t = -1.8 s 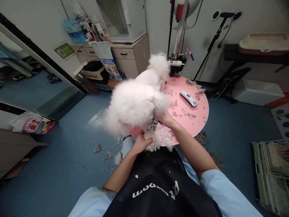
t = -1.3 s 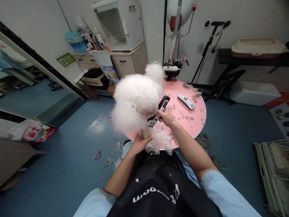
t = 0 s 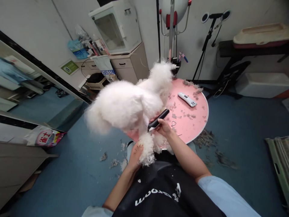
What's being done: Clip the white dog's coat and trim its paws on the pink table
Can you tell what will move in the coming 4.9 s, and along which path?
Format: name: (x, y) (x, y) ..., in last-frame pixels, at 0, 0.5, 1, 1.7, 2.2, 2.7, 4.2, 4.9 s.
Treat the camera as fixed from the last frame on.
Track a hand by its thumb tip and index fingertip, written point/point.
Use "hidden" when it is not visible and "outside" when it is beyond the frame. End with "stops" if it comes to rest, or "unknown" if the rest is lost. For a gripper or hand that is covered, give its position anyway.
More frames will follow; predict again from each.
black electric hair clipper: (158, 119) (155, 123) (158, 118) (159, 119) (144, 85) (142, 90) (144, 105) (143, 120)
fluffy white dog: (138, 101) (136, 103) (135, 104) (135, 99) (134, 100) (133, 101) (132, 96) (130, 94)
left hand: (143, 144)/(146, 140) (142, 148)/(144, 145) (142, 147)/(144, 146) (132, 134)/(132, 131) unknown
right hand: (158, 119)/(157, 117) (153, 123)/(152, 121) (154, 118)/(154, 121) (155, 120)/(155, 122) (140, 92)/(143, 88) (137, 97)/(138, 94) (138, 110)/(139, 103) (142, 120)/(138, 117)

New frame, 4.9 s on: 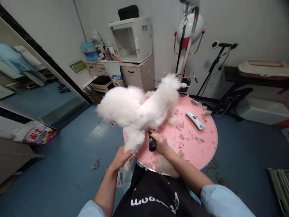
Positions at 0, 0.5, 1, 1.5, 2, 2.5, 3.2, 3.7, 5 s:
black electric hair clipper: (152, 140) (153, 148) (159, 143) (162, 141) (165, 135) (167, 126) (166, 132) (156, 141) (157, 138)
right hand: (151, 140)/(147, 137) (152, 143)/(148, 141) (158, 139)/(153, 138) (161, 136)/(155, 136) (164, 131)/(159, 131) (166, 126)/(162, 125) (166, 127)/(163, 128) (155, 140)/(153, 141) (158, 134)/(155, 135)

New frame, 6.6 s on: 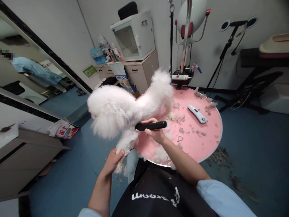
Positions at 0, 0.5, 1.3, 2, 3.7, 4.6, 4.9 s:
black electric hair clipper: (151, 125) (149, 129) (150, 129) (152, 136) (154, 141) (155, 137) (159, 141)
fluffy white dog: (132, 109) (133, 110) (134, 110) (134, 112) hidden (135, 115) (135, 114)
left hand: (124, 150)/(124, 154) (125, 153)/(127, 157) (129, 157)/(130, 163) (138, 163)/(133, 170) unknown
right hand: (144, 131)/(147, 124) (146, 132)/(147, 126) (151, 129)/(150, 127) (154, 135)/(151, 132) (151, 145)/(149, 141) (147, 139)/(151, 132) (149, 140)/(154, 134)

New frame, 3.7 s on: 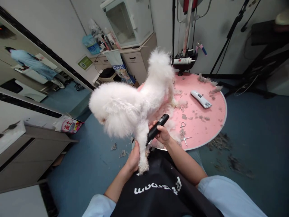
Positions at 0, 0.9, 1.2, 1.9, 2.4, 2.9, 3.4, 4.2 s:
black electric hair clipper: (157, 128) (158, 122) (163, 126) (140, 130) (141, 135) (144, 140) (139, 141) (140, 138)
right hand: (154, 131)/(152, 128) (150, 125)/(154, 118) (153, 126)/(157, 120) (139, 132)/(136, 126) (141, 134)/(137, 128) (144, 136)/(140, 132) (140, 138)/(135, 136) (140, 135)/(136, 132)

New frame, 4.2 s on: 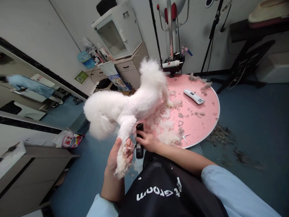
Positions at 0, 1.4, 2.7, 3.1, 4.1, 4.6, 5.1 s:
black electric hair clipper: (140, 140) (156, 122) (129, 117) (112, 116) (123, 123) (125, 127) (127, 132)
fluffy white dog: (129, 106) (129, 106) (131, 97) stops
left hand: (122, 138)/(125, 146) (122, 144)/(126, 152) (143, 139)/(144, 137) (144, 142)/(145, 138) (148, 144)/(146, 138) (149, 145)/(147, 138) (148, 146)/(145, 142)
right hand: (139, 137)/(135, 135) (157, 121)/(154, 122) (123, 126)/(129, 119) (110, 127)/(114, 119) (123, 130)/(124, 121) unknown

